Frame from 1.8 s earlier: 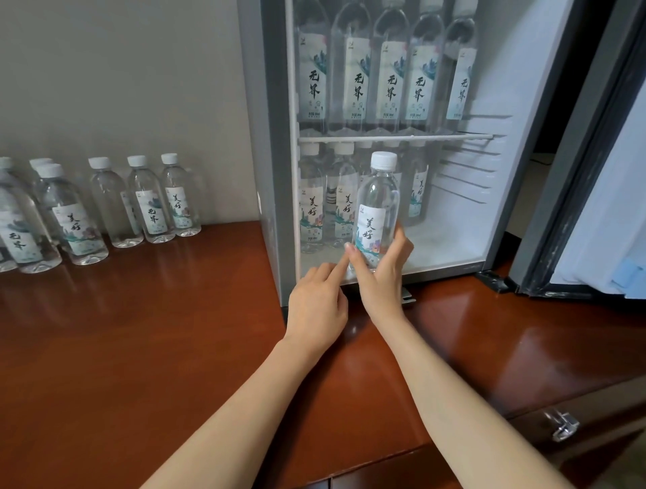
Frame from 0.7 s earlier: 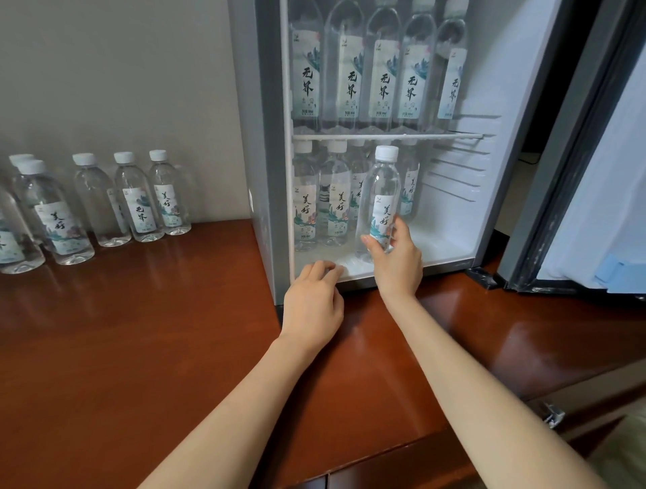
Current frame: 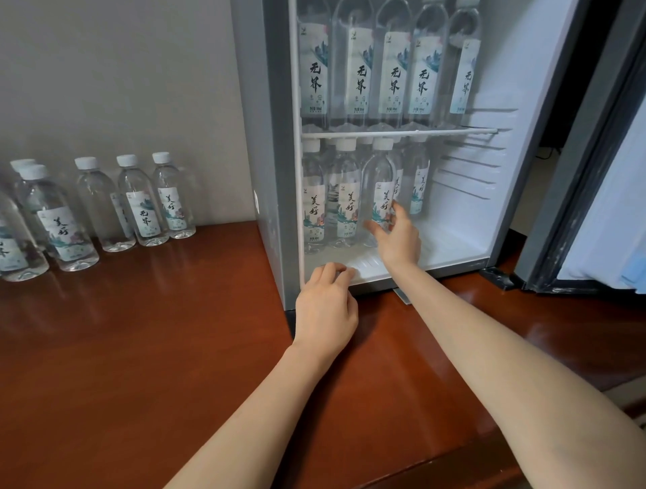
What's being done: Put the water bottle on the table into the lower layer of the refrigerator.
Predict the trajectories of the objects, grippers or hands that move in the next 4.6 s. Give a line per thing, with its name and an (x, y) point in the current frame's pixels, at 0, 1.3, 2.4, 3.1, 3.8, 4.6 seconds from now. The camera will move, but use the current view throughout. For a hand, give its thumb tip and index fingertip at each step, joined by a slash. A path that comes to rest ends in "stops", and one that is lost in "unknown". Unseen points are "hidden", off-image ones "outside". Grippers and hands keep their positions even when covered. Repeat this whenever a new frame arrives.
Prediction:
clear water bottle with white cap: (59, 220) (59, 220) (59, 220) (59, 220) (57, 217) (61, 243)
left hand: (343, 293)/(352, 271) (306, 319)/(318, 294) outside (46, 276)/(15, 256) (63, 241)/(37, 228) (41, 248)/(54, 251)
right hand: (366, 218)/(390, 201) (355, 277)/(355, 267) (62, 316)/(79, 307) (75, 247)/(78, 245) (72, 221)/(73, 226) (69, 232)/(52, 255)

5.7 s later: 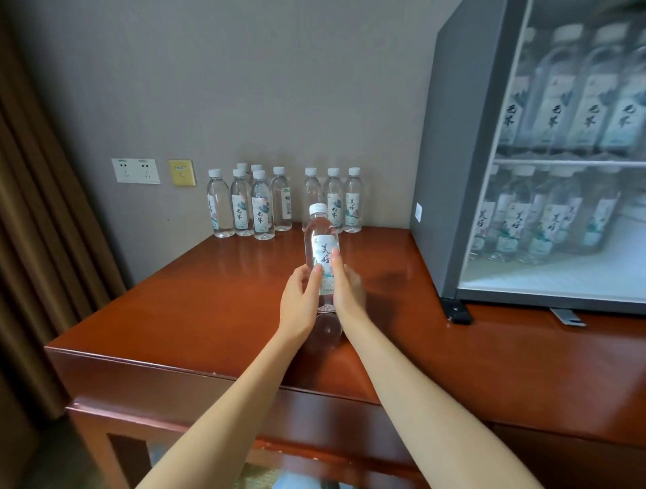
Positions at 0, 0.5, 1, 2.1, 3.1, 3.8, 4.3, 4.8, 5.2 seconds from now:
clear water bottle with white cap: (323, 258) (419, 265) (592, 273) (626, 240) (603, 230) (593, 218) (592, 217) (589, 217) (587, 216)
left hand: (318, 266)/(324, 271) (412, 297)/(404, 262) (556, 330)/(547, 281) (537, 294)/(542, 284) (533, 300)/(545, 279) stops
right hand: (330, 251)/(319, 274) (431, 265)/(420, 296) (606, 279)/(563, 292) (638, 253)/(617, 260) (559, 267)/(611, 253) (554, 256)/(593, 249) (578, 255)/(608, 239) (569, 254)/(596, 240) (568, 254)/(591, 234)

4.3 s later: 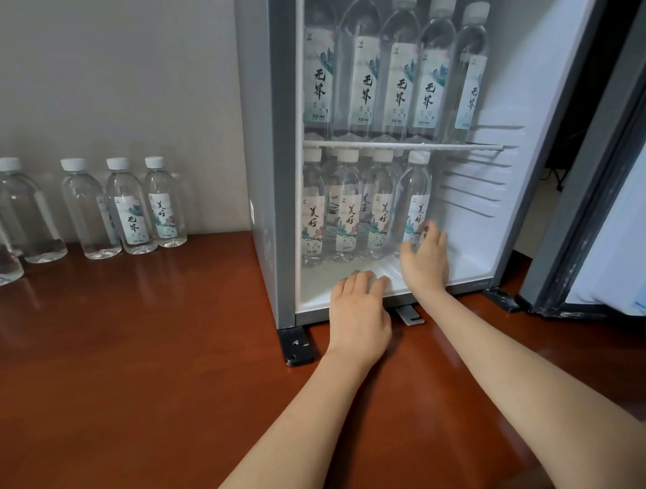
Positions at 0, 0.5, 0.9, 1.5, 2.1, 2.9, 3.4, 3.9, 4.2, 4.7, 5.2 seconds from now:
left hand: (376, 307)/(384, 277) (377, 306)/(384, 276) (376, 308)/(383, 277) (371, 304)/(381, 276) (321, 327)/(338, 297) outside outside outside outside outside (132, 236)/(128, 216)
right hand: (408, 243)/(428, 223) (400, 243)/(419, 225) (400, 243)/(415, 220) (406, 242)/(431, 217) (368, 278)/(371, 269) outside outside outside outside (52, 258)/(82, 238) (170, 209)/(193, 203)

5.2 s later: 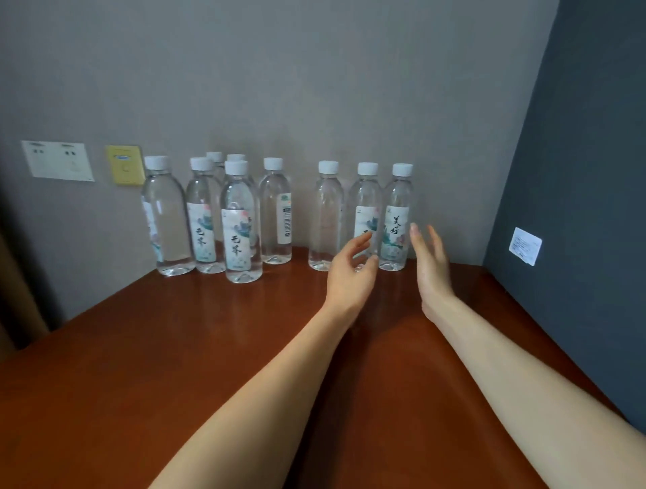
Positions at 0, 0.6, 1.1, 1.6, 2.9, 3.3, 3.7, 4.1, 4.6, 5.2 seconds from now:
clear water bottle with white cap: (397, 218) (398, 217) (401, 233) (408, 272) (480, 437) (496, 453) outside hidden hidden hidden
left hand: (375, 255)/(371, 231) (384, 256)/(380, 224) (396, 256)/(382, 239) (411, 297)/(408, 292) (482, 462)/(466, 456) outside/(473, 458) outside unknown
right hand: (411, 227)/(427, 223) (393, 214)/(394, 224) (410, 221)/(384, 234) (420, 256)/(381, 279) (478, 430)/(447, 408) (491, 459)/(456, 422) outside unknown

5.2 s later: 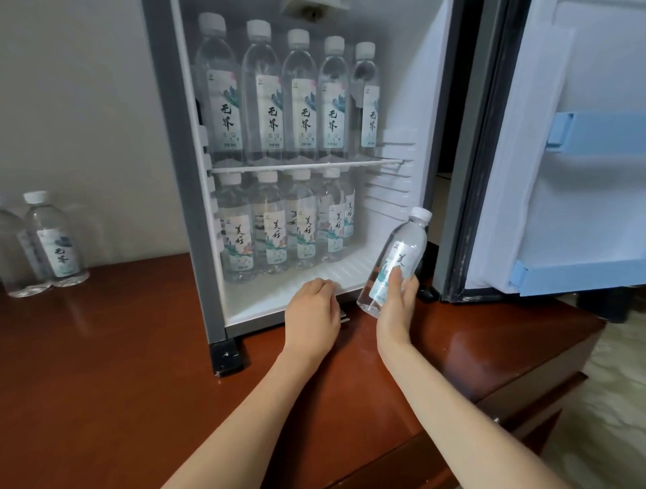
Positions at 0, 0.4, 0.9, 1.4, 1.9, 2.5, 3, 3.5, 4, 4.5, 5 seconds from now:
clear water bottle with white cap: (396, 263) (397, 246) (368, 230) (373, 234) (364, 224) (357, 211) stops
left hand: (329, 297)/(334, 288) (327, 301)/(336, 286) (326, 303)/(336, 287) (328, 304)/(335, 284) (327, 305)/(335, 285) (328, 307)/(336, 286) (327, 304)/(337, 283) (328, 306)/(337, 284) (327, 304)/(337, 283) (321, 308)/(329, 286) (289, 332)/(298, 305)
right hand: (394, 268)/(397, 266) (370, 259)/(403, 253) (347, 253)/(387, 236) (347, 257)/(390, 239) (350, 245)/(382, 236) (347, 231)/(369, 226) (346, 229)/(367, 222) (358, 228)/(367, 217) (361, 229)/(366, 215) (367, 262)/(391, 237) (346, 278)/(353, 255)

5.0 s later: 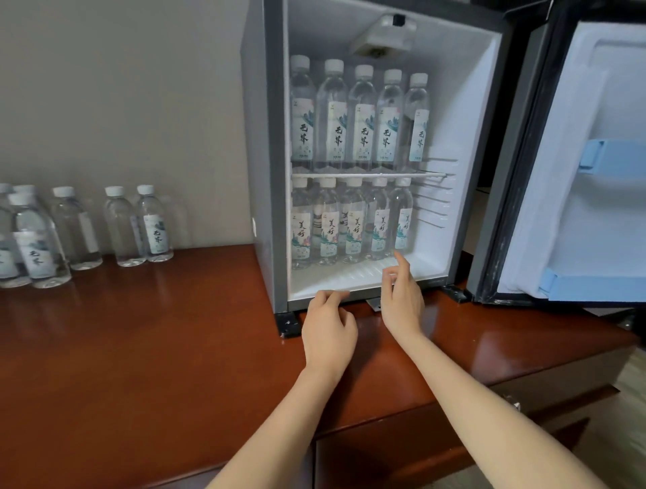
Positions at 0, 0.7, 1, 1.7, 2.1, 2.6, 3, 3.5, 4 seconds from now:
left hand: (339, 310)/(348, 289) (166, 346)/(173, 314) (62, 377)/(73, 342) (86, 328)/(83, 301) (114, 297)/(110, 276) (132, 281)/(127, 257) (146, 253)/(136, 235) (150, 259)/(144, 233) (148, 244)/(137, 232)
right hand: (388, 272)/(395, 253) (243, 299)/(233, 294) (159, 312)/(149, 307) (135, 290)/(139, 283) (139, 278)/(142, 269) (149, 255)/(158, 250) (155, 234)/(180, 226) (151, 228)/(161, 226) (153, 227)/(160, 235)

